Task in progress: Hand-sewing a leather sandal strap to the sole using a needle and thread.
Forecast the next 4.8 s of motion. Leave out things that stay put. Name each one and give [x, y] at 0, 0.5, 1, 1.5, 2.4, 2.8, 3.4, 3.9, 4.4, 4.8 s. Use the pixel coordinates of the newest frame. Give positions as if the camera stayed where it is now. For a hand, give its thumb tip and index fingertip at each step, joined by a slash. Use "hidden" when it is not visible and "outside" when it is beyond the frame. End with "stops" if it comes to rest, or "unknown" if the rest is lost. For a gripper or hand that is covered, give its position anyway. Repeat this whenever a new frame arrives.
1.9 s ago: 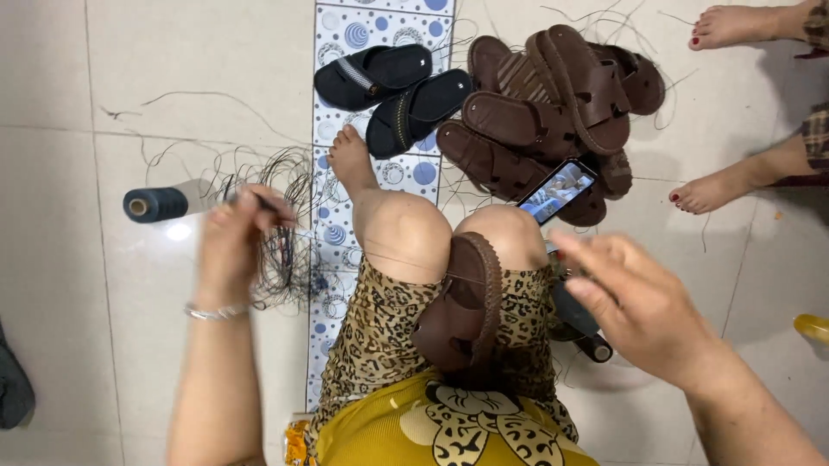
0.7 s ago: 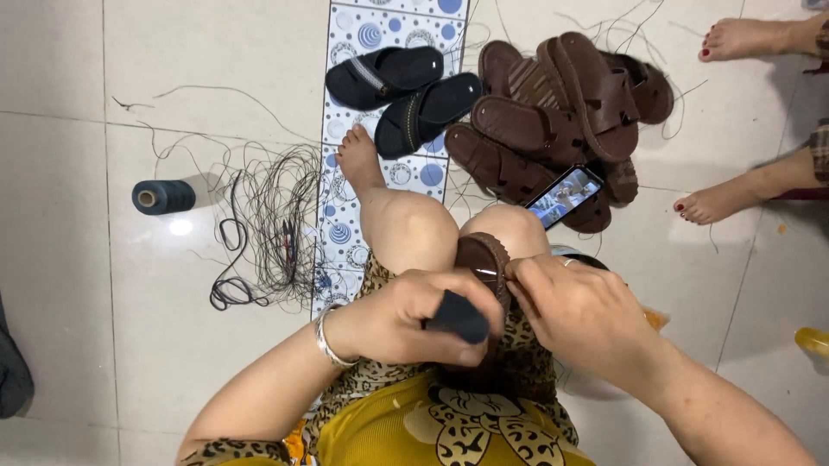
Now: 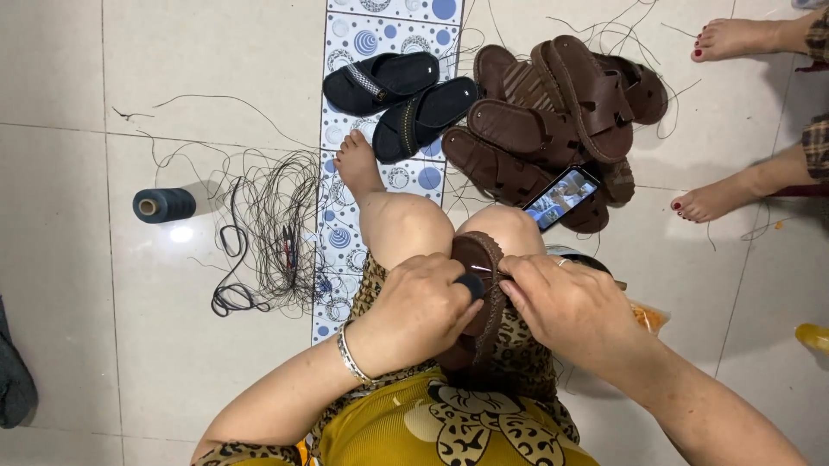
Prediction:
sewing awl with hooked needle: [503, 274] [504, 273] [573, 304] [554, 302] [597, 260] [559, 291] [522, 307] outside [714, 262] [577, 284]
dark sewing thread strand: [477, 276] [486, 269] [522, 271] [496, 267] [380, 249] [407, 212] [376, 239] [440, 306] [380, 241] [404, 203]
left hand: [476, 309]/[453, 305] [475, 289]/[466, 301] [489, 269]/[483, 263] [460, 261]/[469, 248] [276, 202]/[290, 202] [468, 265]/[442, 271] [472, 317]/[483, 286] [399, 324]/[362, 342] [261, 135]/[287, 143] [415, 209]/[437, 225]
right hand: [507, 282]/[506, 265] [519, 282]/[509, 266] [567, 290]/[569, 316] [525, 320]/[537, 339] [592, 250]/[575, 245] [525, 288]/[525, 297] [504, 312]/[486, 285] outside [492, 297]/[495, 252] [505, 273]/[524, 207]

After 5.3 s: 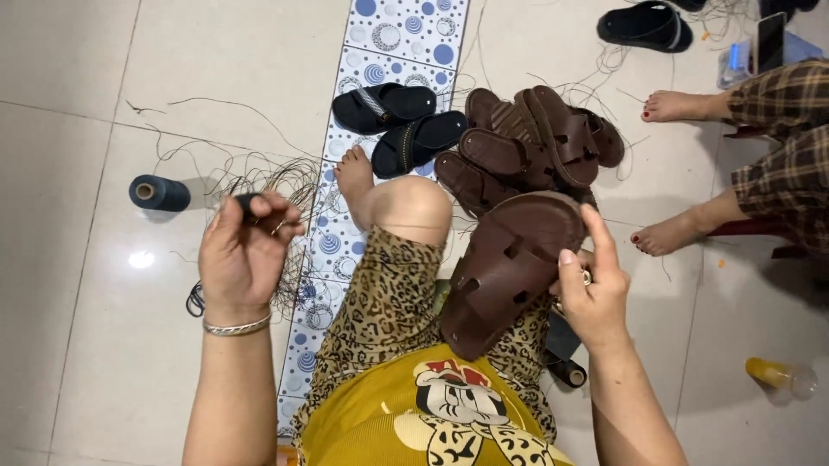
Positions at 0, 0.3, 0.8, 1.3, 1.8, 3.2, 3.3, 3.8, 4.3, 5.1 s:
brown leather sandal: [509, 269] [471, 275] [466, 264] [468, 276] [475, 265] [459, 270] stops
sewing awl with hooked needle: [583, 276] [563, 284] [532, 297] [514, 288] [502, 281] [506, 320] [503, 326] [522, 308] [540, 290] [509, 289]
dark sewing thread strand: [389, 228] [378, 273] [460, 277] [400, 229] [476, 277] [479, 290] [484, 299] [453, 291] [415, 251] [461, 273]
left hand: [223, 198]/[258, 209] [253, 260]/[270, 269] [471, 255]/[473, 238] [481, 272]/[479, 258] [476, 294]/[455, 303] [485, 299]/[496, 264] [488, 308]/[502, 285] [423, 239]/[452, 248] [363, 197]/[375, 208] [457, 259]/[435, 247]
right hand: [571, 253]/[590, 205] [495, 289]/[513, 253] [527, 311]/[513, 280] [530, 302]/[511, 274] [503, 287]/[507, 275] [507, 328]/[487, 301] [482, 314]/[485, 304] [551, 290]/[552, 281] [540, 259]/[531, 284] [532, 304]/[498, 280]

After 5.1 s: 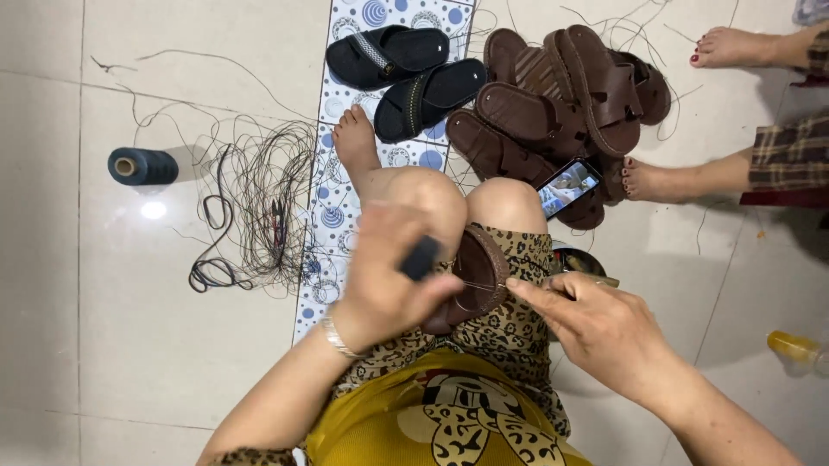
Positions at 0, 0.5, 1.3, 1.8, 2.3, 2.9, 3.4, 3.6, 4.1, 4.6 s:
brown leather sandal: [470, 278] [478, 278] [486, 282] [484, 280] [484, 280] [484, 280] [484, 280] [484, 280] [499, 277] [488, 292]
sewing awl with hooked needle: [525, 291] [503, 279] [622, 320] [552, 334] [778, 254] [572, 291] [567, 291] [534, 295] [527, 287] [521, 289]
dark sewing thread strand: [471, 291] [498, 296] [534, 302] [487, 312] [455, 300] [421, 258] [375, 261] [415, 269] [426, 193] [403, 235]
left hand: [468, 278]/[440, 253] [505, 296]/[484, 254] [479, 272]/[480, 245] [463, 303]/[463, 256] [425, 328]/[428, 338] [438, 262]/[439, 245] [252, 204]/[241, 226] [349, 212]/[349, 209] [511, 309]/[493, 271] [496, 347]/[507, 325]
right hand: [550, 309]/[513, 283] [511, 282]/[508, 275] [627, 339]/[607, 289] [536, 340]/[510, 320] [752, 229]/[778, 204] [531, 344]/[515, 318] [571, 314]/[544, 274] [561, 314]/[525, 283] [546, 294]/[545, 276] [533, 295]/[528, 262]

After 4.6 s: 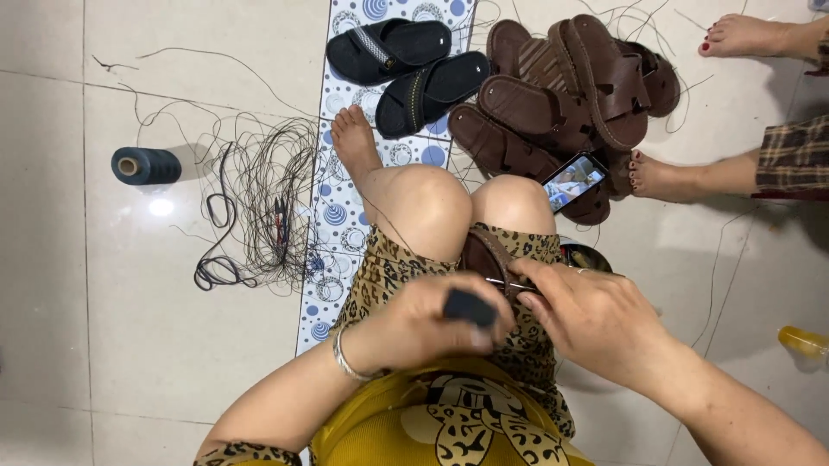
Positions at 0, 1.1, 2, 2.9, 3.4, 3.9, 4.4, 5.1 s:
brown leather sandal: [490, 267] [490, 267] [490, 267] [477, 283] [485, 246] [495, 272] [498, 269] [490, 263]
sewing awl with hooked needle: [518, 286] [573, 332] [562, 290] [586, 298] [599, 302] [540, 309] [527, 291] [513, 294]
dark sewing thread strand: [395, 233] [494, 275] [457, 305] [411, 255] [372, 240] [496, 297] [494, 292] [491, 286]
left hand: [490, 347]/[501, 325] [457, 263]/[469, 243] [409, 287]/[447, 275] [281, 211]/[321, 234] [285, 236]/[257, 242] [507, 314]/[504, 237] [507, 304]/[482, 272] [483, 293]/[476, 289]
right hand: [530, 293]/[525, 258] [534, 325]/[544, 357] [530, 291]/[537, 238] [498, 282]/[518, 222] [561, 282]/[610, 235] [553, 326]/[526, 298] [551, 302]/[541, 276] [528, 300]/[516, 279]

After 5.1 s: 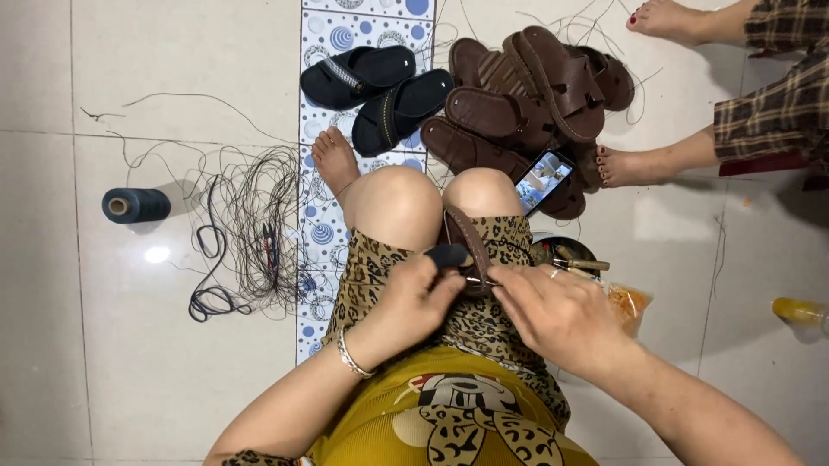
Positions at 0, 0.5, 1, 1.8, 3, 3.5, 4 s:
sewing awl with hooked needle: [492, 282] [561, 305] [560, 326] [811, 246] [593, 272] [529, 329] [540, 288]
dark sewing thread strand: [471, 277] [511, 287] [487, 286] [443, 277] [516, 256] [480, 294] [408, 256]
left hand: [464, 283]/[458, 281] [486, 292]/[481, 290] [452, 265]/[459, 245] [417, 280]/[400, 273] [478, 267]/[465, 272] [444, 283]/[466, 269] [336, 201]/[361, 200]
right hand: [506, 286]/[494, 267] [533, 303]/[529, 315] [526, 319]/[530, 340] [799, 217]/[801, 228] [569, 258]/[569, 242] [509, 330]/[498, 317] [534, 258]/[525, 282]

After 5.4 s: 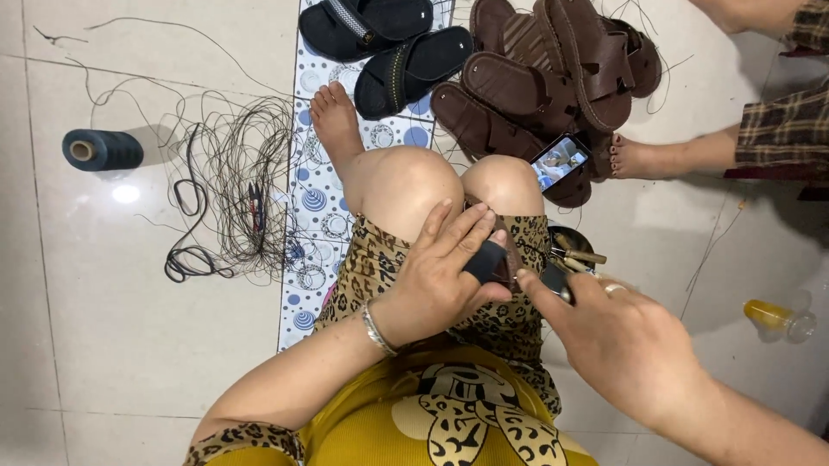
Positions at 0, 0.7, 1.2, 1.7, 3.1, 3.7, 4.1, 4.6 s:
brown leather sandal: [500, 256] [485, 259] [483, 259] [483, 259] [483, 259] [501, 266] [494, 271] [484, 264]
sewing awl with hooked needle: [544, 285] [513, 292] [574, 312] hidden [570, 286] [545, 289] [513, 285] [518, 290]
dark sewing thread strand: hidden [489, 284] [521, 297] [506, 287] [356, 259] [502, 287] [496, 286] [489, 285]
left hand: [510, 295]/[482, 269] [471, 287]/[479, 284] [489, 287]/[493, 284] [472, 316]/[488, 298] [216, 196]/[219, 208] [512, 311]/[496, 240] [509, 311]/[494, 236] [479, 301]/[486, 302]
right hand: [576, 310]/[533, 268] [534, 296]/[528, 274] [549, 308]/[540, 318] [563, 279]/[566, 268] [574, 306]/[550, 258] [597, 318]/[549, 271] [526, 293]/[535, 280] [532, 298]/[527, 271]

